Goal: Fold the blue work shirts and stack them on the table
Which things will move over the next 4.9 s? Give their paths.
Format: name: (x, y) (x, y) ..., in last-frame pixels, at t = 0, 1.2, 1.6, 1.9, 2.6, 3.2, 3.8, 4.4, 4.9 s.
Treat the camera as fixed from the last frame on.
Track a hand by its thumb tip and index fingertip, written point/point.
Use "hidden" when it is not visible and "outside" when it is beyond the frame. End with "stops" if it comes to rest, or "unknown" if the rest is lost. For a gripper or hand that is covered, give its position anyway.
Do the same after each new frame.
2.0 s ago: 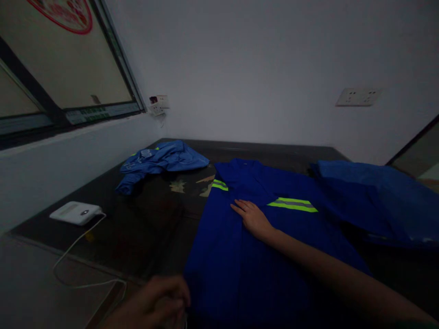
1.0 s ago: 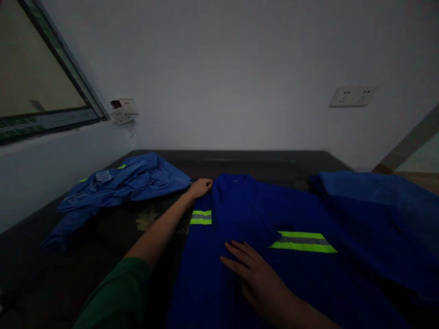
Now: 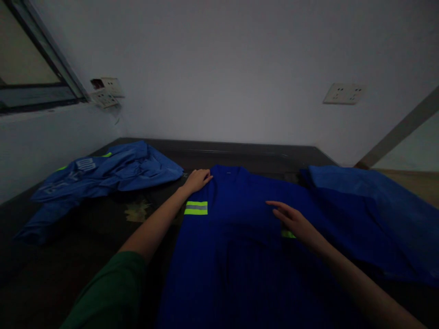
royal blue work shirt with reflective stripes: (248, 251) (251, 259) (251, 264) (253, 269) (256, 276) (256, 279) (258, 283) stops
left hand: (212, 178)/(209, 180) (206, 187)/(206, 182) (211, 184)/(208, 174) (219, 215)/(226, 213) (223, 249)/(221, 242) (226, 245)/(222, 244) (225, 244)/(221, 242) (227, 246)/(226, 239) (215, 221)/(221, 207)
right hand: (273, 211)/(266, 204) (266, 261)/(253, 247) (259, 264)/(248, 247) (234, 248)/(225, 236) (229, 247)/(229, 250) (237, 265)/(228, 259) (239, 279)/(231, 273) (237, 285)/(228, 271) (216, 236)/(222, 228)

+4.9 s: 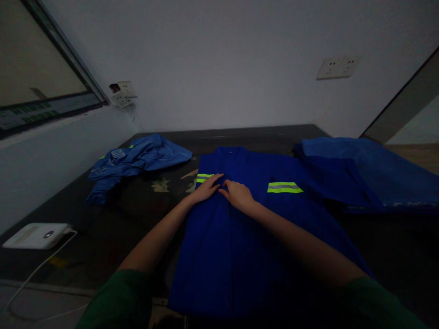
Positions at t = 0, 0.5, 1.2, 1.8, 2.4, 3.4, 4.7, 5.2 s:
royal blue work shirt with reflective stripes: (252, 219) (251, 220) (248, 217) (248, 217) (248, 217) (248, 217) (253, 228) (276, 251)
left hand: (219, 185)/(224, 175) (213, 181)/(221, 178) (219, 181)/(221, 173) (219, 162)/(214, 156) unknown
right hand: (220, 191)/(224, 187) (212, 193)/(219, 192) (219, 194)/(222, 184) (216, 213)/(218, 195) unknown

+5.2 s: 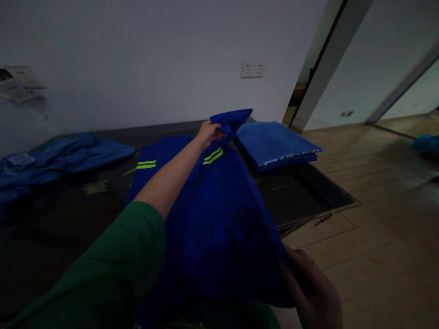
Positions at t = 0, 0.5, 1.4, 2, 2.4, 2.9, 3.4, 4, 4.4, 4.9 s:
royal blue work shirt with reflective stripes: (199, 203) (170, 204) (164, 209) (168, 206) (168, 208) (156, 217) (170, 208) (169, 208) (169, 204) (174, 192)
left hand: (221, 128)/(222, 124) (149, 171)/(143, 158) (159, 278)/(159, 287) (179, 288)/(188, 281) (186, 288)/(192, 293) (176, 322)/outside (180, 294)/(190, 280) (176, 283)/(183, 276) unknown
right hand: (279, 266)/(274, 250) (213, 311)/(183, 278) (229, 265)/(232, 274) (213, 273)/(216, 264) (216, 248)/(221, 261) (172, 189)/(174, 177) (179, 193)/(180, 180) (180, 197)/(180, 183) (188, 182)/(186, 183) (198, 156)/(202, 150)

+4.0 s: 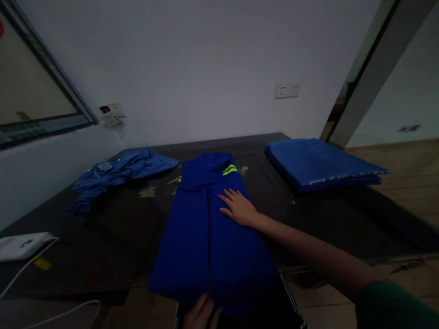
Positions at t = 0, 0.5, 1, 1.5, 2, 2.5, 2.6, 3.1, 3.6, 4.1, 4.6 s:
royal blue work shirt with reflective stripes: (210, 219) (210, 215) (211, 204) (214, 199) (212, 206) (211, 206) (210, 204) (211, 202) stops
right hand: (219, 209)/(219, 195) (228, 195)/(225, 196) (234, 170)/(238, 165) (241, 169)/(240, 166) (234, 154)/(231, 153) (227, 157)/(227, 157) (227, 157)/(227, 158) (225, 156)/(225, 155) (226, 169)/(229, 163) (216, 185)/(213, 190) (215, 184)/(212, 187)

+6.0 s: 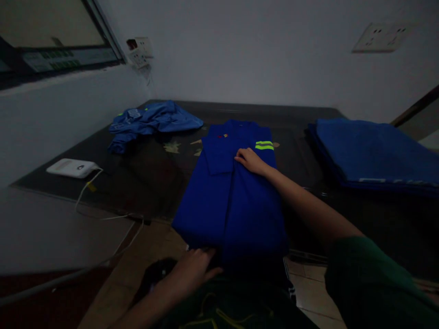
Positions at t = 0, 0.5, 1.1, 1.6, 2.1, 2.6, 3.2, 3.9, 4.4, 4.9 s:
royal blue work shirt with reflective stripes: (230, 180) (231, 183) (231, 188) (232, 187) (233, 186) (234, 186) (231, 184) (230, 183) (231, 182) (237, 187)
left hand: (221, 271)/(221, 259) (231, 284)/(231, 293) (214, 174)/(222, 171) (222, 187)/(227, 189) (220, 203)/(225, 200) (230, 187)/(234, 175) (229, 281)/(233, 273) (230, 277)/(228, 286) (235, 252)/(234, 242) (228, 269)/(233, 269)

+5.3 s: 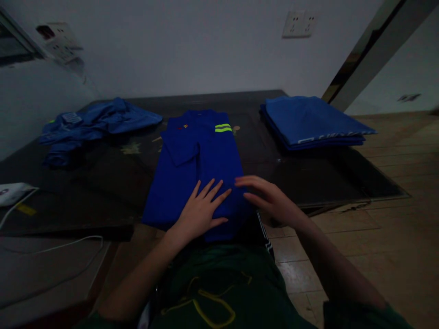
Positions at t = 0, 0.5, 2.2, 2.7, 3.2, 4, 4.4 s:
royal blue work shirt with reflective stripes: (199, 169) (199, 169) (197, 184) (203, 183) (214, 180) (213, 171) (213, 172)
left hand: (226, 219)/(231, 191) (249, 214)/(250, 187) (127, 275)/(120, 250) unknown
right hand: (244, 197)/(234, 190) (234, 232)/(232, 216) (267, 254)/(266, 224) unknown

